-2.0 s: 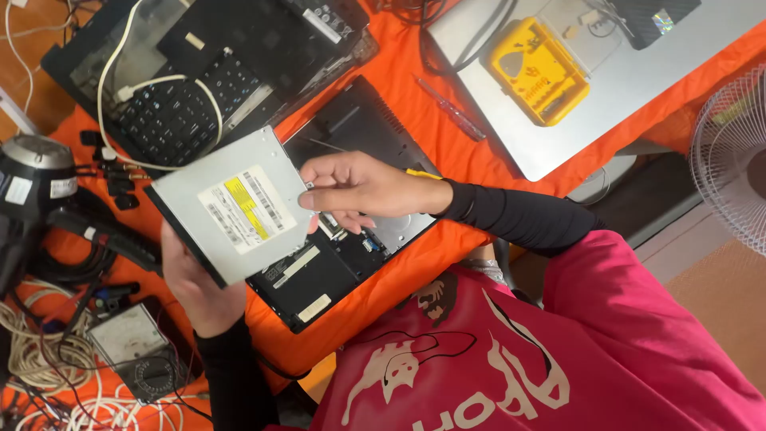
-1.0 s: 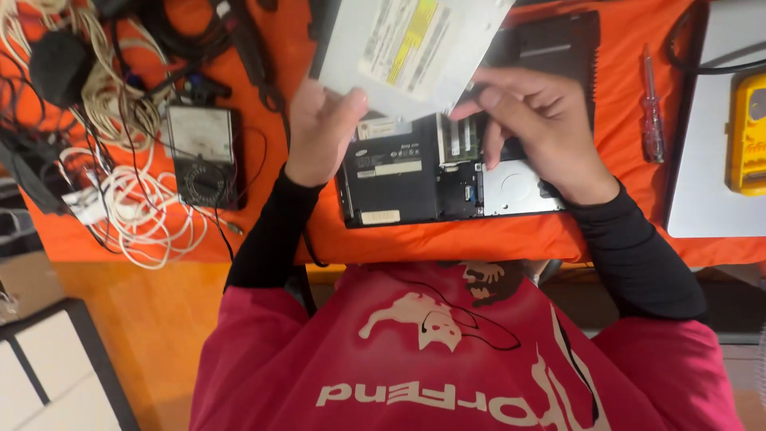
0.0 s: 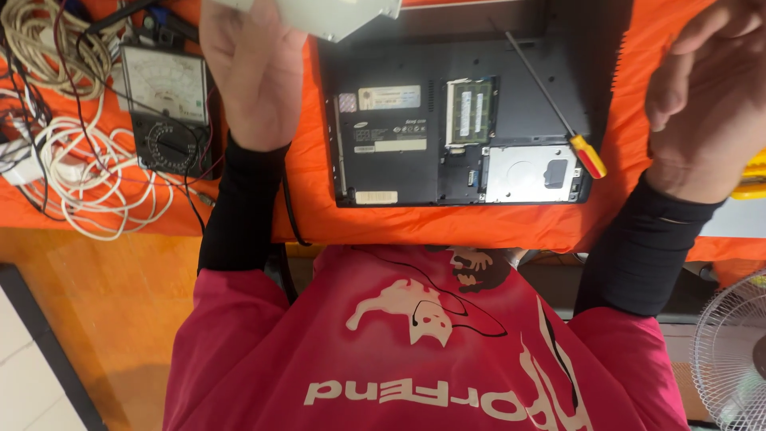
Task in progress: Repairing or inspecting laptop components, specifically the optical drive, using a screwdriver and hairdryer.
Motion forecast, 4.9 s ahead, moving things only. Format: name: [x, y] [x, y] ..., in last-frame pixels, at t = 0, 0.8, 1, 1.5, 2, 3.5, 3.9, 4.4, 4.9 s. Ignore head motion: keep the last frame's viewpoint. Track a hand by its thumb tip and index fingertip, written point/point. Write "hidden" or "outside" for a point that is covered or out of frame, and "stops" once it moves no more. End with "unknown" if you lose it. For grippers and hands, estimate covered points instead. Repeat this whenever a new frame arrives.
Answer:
silver optical drive with yellow label: [329, 10] outside outside outside outside outside outside outside outside
left hand: [263, 24]/[258, 4] outside outside [326, 13]/outside outside outside outside outside outside
right hand: outside/[683, 82] outside outside outside outside outside outside outside outside

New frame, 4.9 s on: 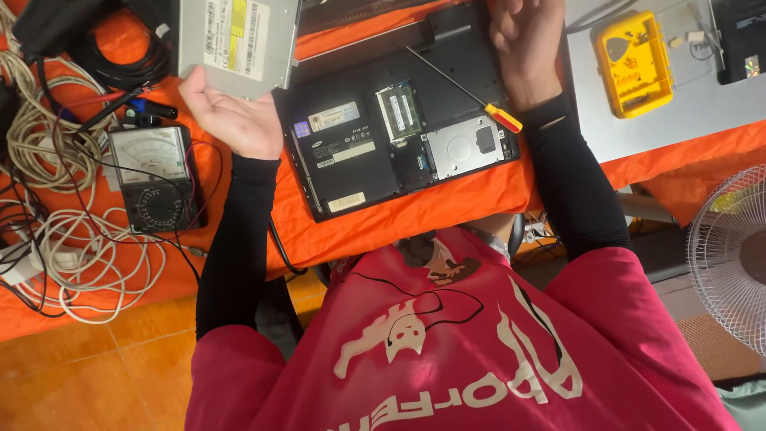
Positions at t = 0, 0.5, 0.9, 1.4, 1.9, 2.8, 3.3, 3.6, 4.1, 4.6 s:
silver optical drive with yellow label: [237, 30] [229, 32] [220, 39] [235, 42] [257, 65] [274, 84] [276, 84] [278, 84] [265, 79] [266, 49]
long screwdriver with yellow and red handle: [466, 91] [466, 91] [466, 91] [466, 91] [425, 107] [406, 147] [395, 150] [393, 149] [403, 153] [420, 50]
left hand: [191, 72]/[207, 36] [186, 73]/[206, 36] [176, 70]/[198, 32] [194, 77]/[215, 41] [215, 89]/[235, 63] [206, 93]/[230, 65] unknown
right hand: outside/[524, 2] outside outside/[517, 9] [513, 43]/[513, 43] [473, 128]/[483, 118] [502, 138]/[493, 144] [482, 142]/[482, 148] [482, 143]/[482, 146] [493, 140]/[489, 143] [544, 27]/[538, 41]

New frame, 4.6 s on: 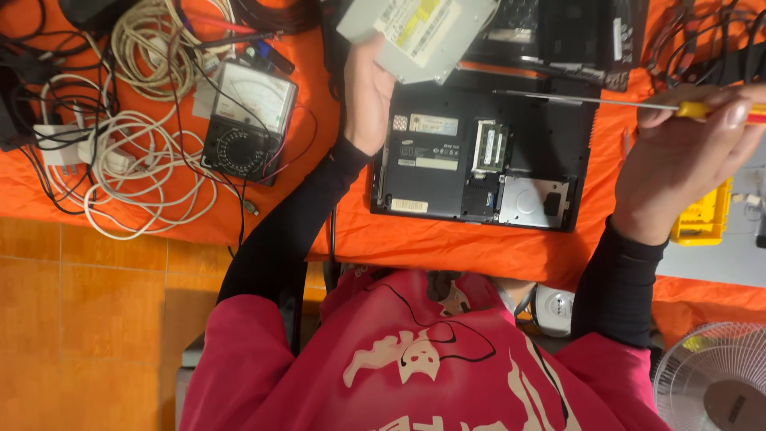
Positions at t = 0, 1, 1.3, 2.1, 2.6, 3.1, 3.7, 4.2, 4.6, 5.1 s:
silver optical drive with yellow label: [416, 26] [440, 28] [442, 23] [449, 39] [449, 26] [447, 30] [452, 32] [449, 43] [445, 42] [441, 41]
long screwdriver with yellow and red handle: [640, 105] [597, 113] [602, 107] [599, 104] [610, 108] [606, 105] [583, 114] [584, 122] [576, 121] [582, 123]
left hand: [372, 43]/[393, 24] [412, 86]/[418, 51] [405, 88]/[408, 54] [411, 86]/[425, 55] [420, 91]/[430, 54] [418, 98]/[419, 55] [428, 103]/[426, 58] [421, 100]/[423, 64] [413, 96]/[417, 56] [417, 97]/[413, 47]
right hand: [715, 126]/[694, 134] [691, 118]/[656, 131] [704, 111]/[673, 118] [698, 103]/[669, 111] [714, 113]/[684, 118] [707, 104]/[670, 114] [673, 109]/[638, 125] [677, 117]/[653, 123] [666, 119]/[648, 120] [672, 124]/[652, 126]

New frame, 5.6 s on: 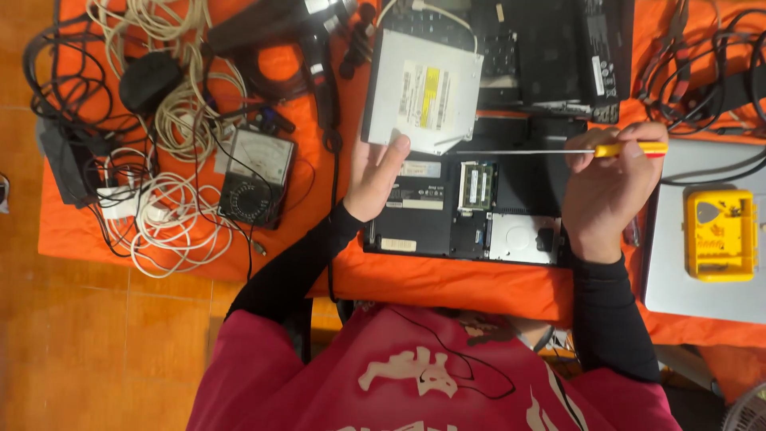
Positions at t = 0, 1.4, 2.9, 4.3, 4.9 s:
long screwdriver with yellow and red handle: [563, 151] [576, 147] [553, 163] stops
left hand: [405, 143]/[404, 105] [396, 144]/[398, 116] [410, 154]/[405, 119] stops
right hand: [637, 143]/[622, 150] [640, 146]/[639, 146] [610, 162]/[612, 160] [607, 160]/[609, 157] [608, 152]/[611, 151]

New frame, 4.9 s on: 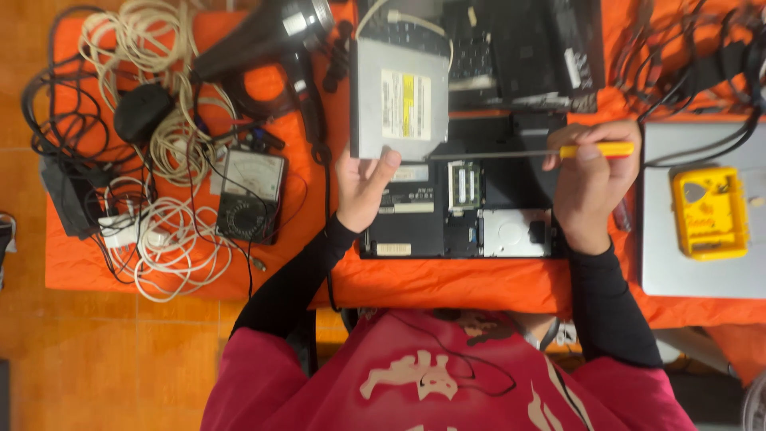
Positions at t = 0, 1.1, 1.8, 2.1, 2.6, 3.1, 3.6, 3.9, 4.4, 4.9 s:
silver optical drive with yellow label: [400, 102] [363, 97] [375, 87] [382, 89] [387, 86] [386, 93] stops
long screwdriver with yellow and red handle: [534, 153] [485, 114] [511, 100] [541, 92] [563, 115] [539, 131] [531, 135] [532, 137] [532, 136] [522, 146]
left hand: [394, 157]/[392, 129] [333, 134]/[358, 121] [336, 130]/[366, 106] [343, 129]/[375, 110] [379, 140]/[382, 108] [389, 147]/[371, 111] [389, 148]/[364, 109] [388, 147]/[367, 114] stops
right hand: [585, 142]/[588, 141] [542, 94]/[537, 89] [568, 71]/[571, 81] [608, 76]/[614, 82] [664, 119]/[630, 126] [602, 139]/[598, 141] [593, 144]/[587, 146] [594, 147]/[586, 149] [590, 147]/[582, 151] [585, 154]/[575, 160]

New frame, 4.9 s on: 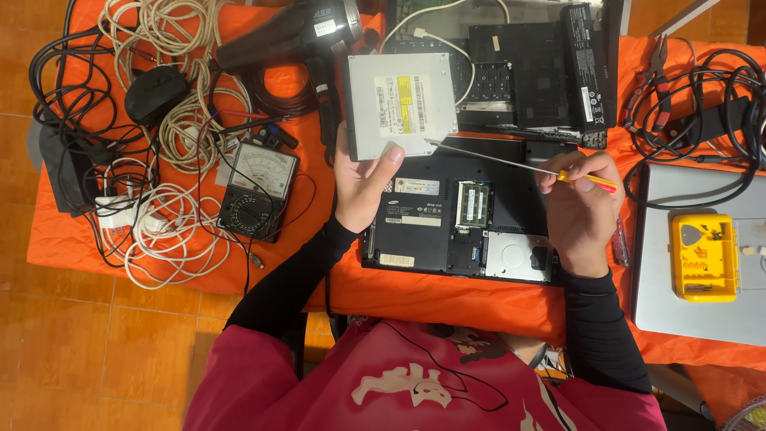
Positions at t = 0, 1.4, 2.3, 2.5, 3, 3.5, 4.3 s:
long screwdriver with yellow and red handle: [524, 166] [521, 173] [522, 174] [522, 174] [540, 169] [635, 104] [618, 118]
right hand: [583, 179]/[573, 184] [575, 184]/[568, 189] [577, 186]/[571, 190] [579, 186]/[572, 191] [597, 179]/[596, 178] [695, 134]/[736, 115] [676, 130]/[755, 83]

